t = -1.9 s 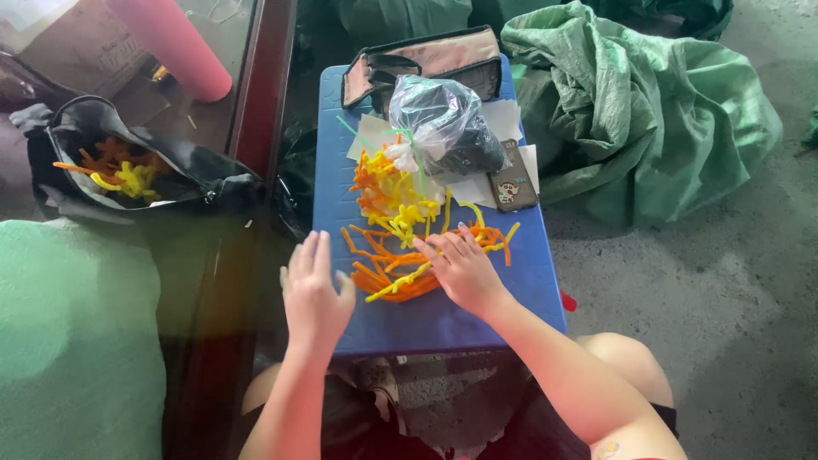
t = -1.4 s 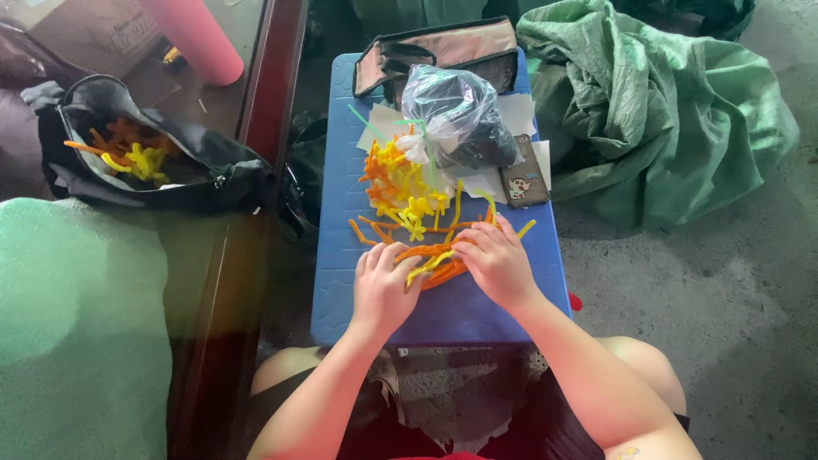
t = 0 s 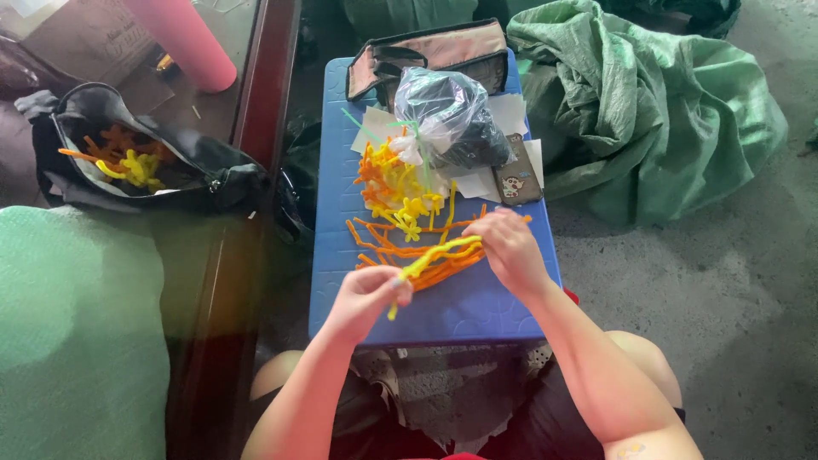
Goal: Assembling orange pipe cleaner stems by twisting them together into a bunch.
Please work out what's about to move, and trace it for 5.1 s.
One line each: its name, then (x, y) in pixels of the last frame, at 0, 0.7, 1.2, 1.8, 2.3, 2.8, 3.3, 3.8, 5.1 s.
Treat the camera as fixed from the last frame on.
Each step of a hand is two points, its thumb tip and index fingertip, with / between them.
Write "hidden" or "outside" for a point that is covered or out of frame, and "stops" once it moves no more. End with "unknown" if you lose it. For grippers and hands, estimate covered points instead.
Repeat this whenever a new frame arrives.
yellow pipe cleaner: (432, 253) (422, 238) (447, 292) (445, 297) (447, 297) (424, 274) (419, 289) (423, 288) (424, 284)
left hand: (402, 280)/(409, 280) (417, 285)/(421, 284) (442, 308)/(442, 302) (441, 311)/(444, 306) (441, 311)/(448, 308) (389, 260)/(405, 260) (405, 268)/(416, 273) (421, 277)/(432, 289) (420, 279)/(414, 247)
right hand: (477, 236)/(463, 232) (464, 262)/(466, 243) (453, 280)/(448, 281) (454, 287)/(446, 291) (449, 292)/(449, 291) (450, 285)/(436, 296) (427, 296)/(418, 280) (427, 292)/(416, 292) (427, 298)/(433, 321)

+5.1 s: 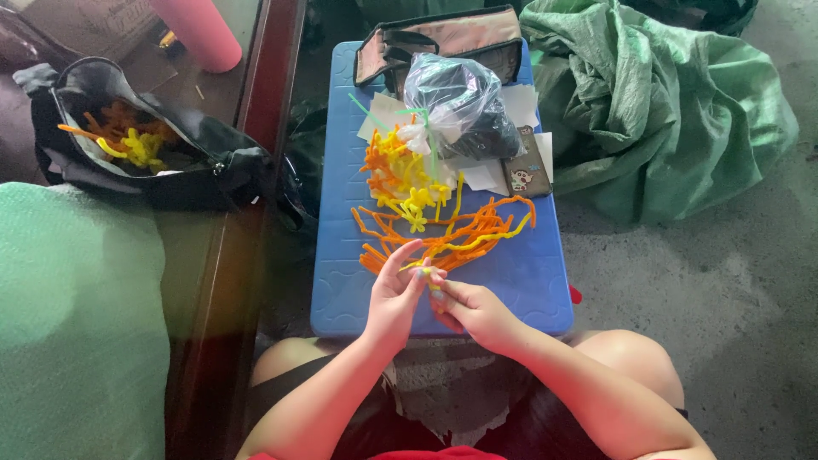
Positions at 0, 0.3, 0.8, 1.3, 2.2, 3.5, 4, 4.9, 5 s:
yellow pipe cleaner: (429, 279) (438, 277) (439, 281) (439, 287) (447, 301) (493, 246) (465, 247) (464, 303) (464, 303)
left hand: (426, 273)/(420, 240) (431, 270)/(432, 263) (431, 267)/(431, 264) (434, 270)/(433, 265) (439, 272)/(438, 268) (441, 286)/(445, 287) (441, 277)/(447, 277) (456, 302)/(458, 304) (458, 302)/(459, 305)
right hand: (432, 292)/(437, 316) (442, 286)/(448, 306) (448, 278)/(441, 287) (444, 284)/(442, 280) (445, 274)/(447, 268) (443, 290)/(444, 296) (464, 289)/(469, 283) (475, 278)/(463, 291) (473, 279)/(461, 290)

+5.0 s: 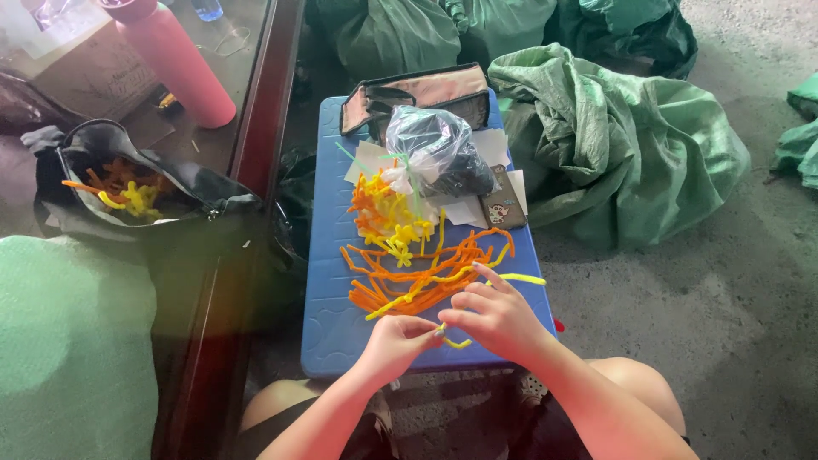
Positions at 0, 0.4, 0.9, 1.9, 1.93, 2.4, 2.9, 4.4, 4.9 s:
yellow pipe cleaner: (450, 332) (435, 308) (429, 327) (427, 342) (426, 342) (430, 345) (434, 342) (445, 324) (428, 305)
left hand: (445, 332)/(446, 335) (427, 301)/(426, 296) (420, 299)/(420, 296) (427, 310)/(425, 295) (427, 310)/(424, 296) (425, 313)/(422, 294) (430, 317)/(429, 293) (440, 322)/(440, 324) (414, 300)/(417, 301)
right hand: (456, 308)/(446, 319) (447, 310)/(443, 302) (428, 324)/(427, 315) (445, 321)/(433, 314) (446, 322)/(434, 315) (448, 317)/(430, 318) (449, 327)/(437, 323) (459, 308)/(447, 311) (433, 326)/(425, 311)

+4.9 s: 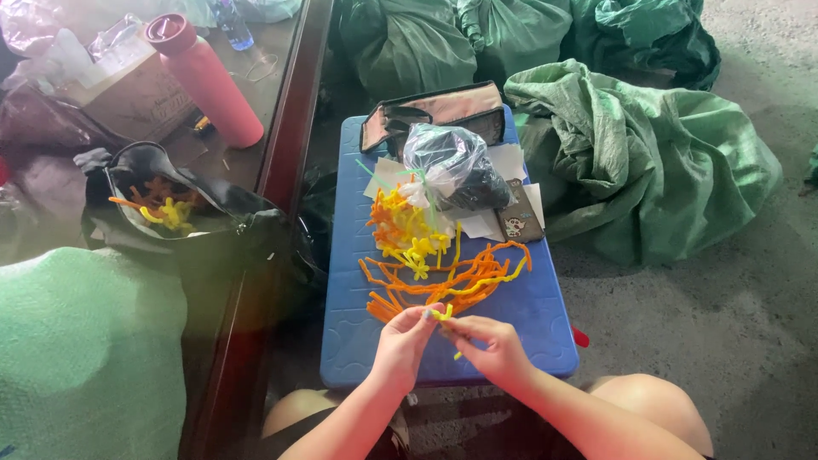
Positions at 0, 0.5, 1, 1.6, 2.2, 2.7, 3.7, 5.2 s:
yellow pipe cleaner: (445, 318) (443, 326) (447, 336) (452, 342) (445, 343) (438, 319) (462, 339) (443, 318)
left hand: (431, 313)/(433, 314) (436, 316)/(432, 317) (448, 325)/(460, 319) (451, 325)/(457, 338) (446, 325)/(455, 326) (449, 325)/(450, 319) (461, 341)/(463, 344) (437, 314)/(436, 310)
right hand: (449, 339)/(442, 324) (455, 339)/(446, 328) (475, 333)/(455, 325) (472, 333)/(460, 332) (465, 336)/(455, 330) (451, 328)/(451, 329) (472, 324)/(465, 331) (448, 343)/(446, 336)

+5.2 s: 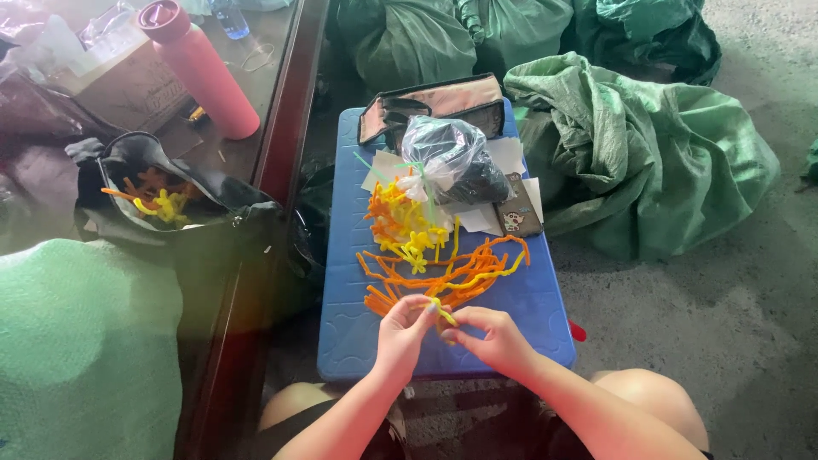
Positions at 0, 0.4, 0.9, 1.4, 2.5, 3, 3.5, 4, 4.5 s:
yellow pipe cleaner: (441, 312) (440, 320) (443, 309) (442, 308) (434, 311) (445, 322) (457, 315) (451, 319) (457, 327)
left hand: (435, 308)/(433, 303) (435, 307)/(427, 286) (433, 305)/(427, 275) (419, 300)/(440, 286) (431, 305)/(432, 299) (443, 314)/(445, 312) (445, 323)/(443, 316) (452, 325)/(455, 324) (458, 332)/(455, 346)
right hand: (445, 337)/(443, 330) (454, 323)/(452, 319) (449, 309)/(446, 306) (454, 310)/(452, 309) (449, 331)/(439, 323) (467, 324)/(449, 318) (452, 317)/(446, 318) (459, 325)/(455, 327) (474, 312)/(461, 315)

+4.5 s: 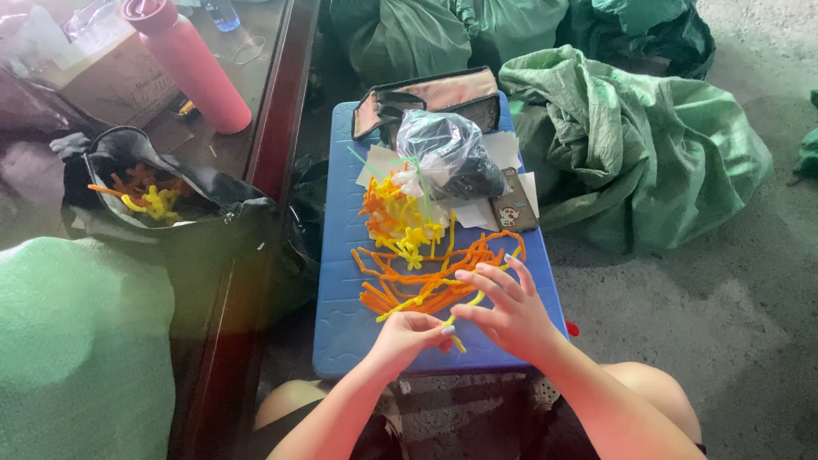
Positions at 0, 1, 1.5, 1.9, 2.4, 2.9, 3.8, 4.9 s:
yellow pipe cleaner: (452, 323) (435, 308) (433, 319) (442, 324) (446, 321) (450, 312) (446, 321) (445, 322)
left hand: (453, 329)/(451, 342) (428, 303)/(435, 298) (433, 305)/(439, 308) (437, 311)/(445, 307) (431, 310)/(440, 315) (444, 311)/(449, 323) (441, 316)/(445, 310) (442, 315)/(443, 312)
right hand: (470, 308)/(457, 311) (446, 327)/(433, 312) (456, 316)/(446, 314) (462, 318)/(448, 313) (446, 324)/(442, 317) (447, 317)/(446, 321) (455, 324)/(450, 314) (446, 329)/(445, 311)

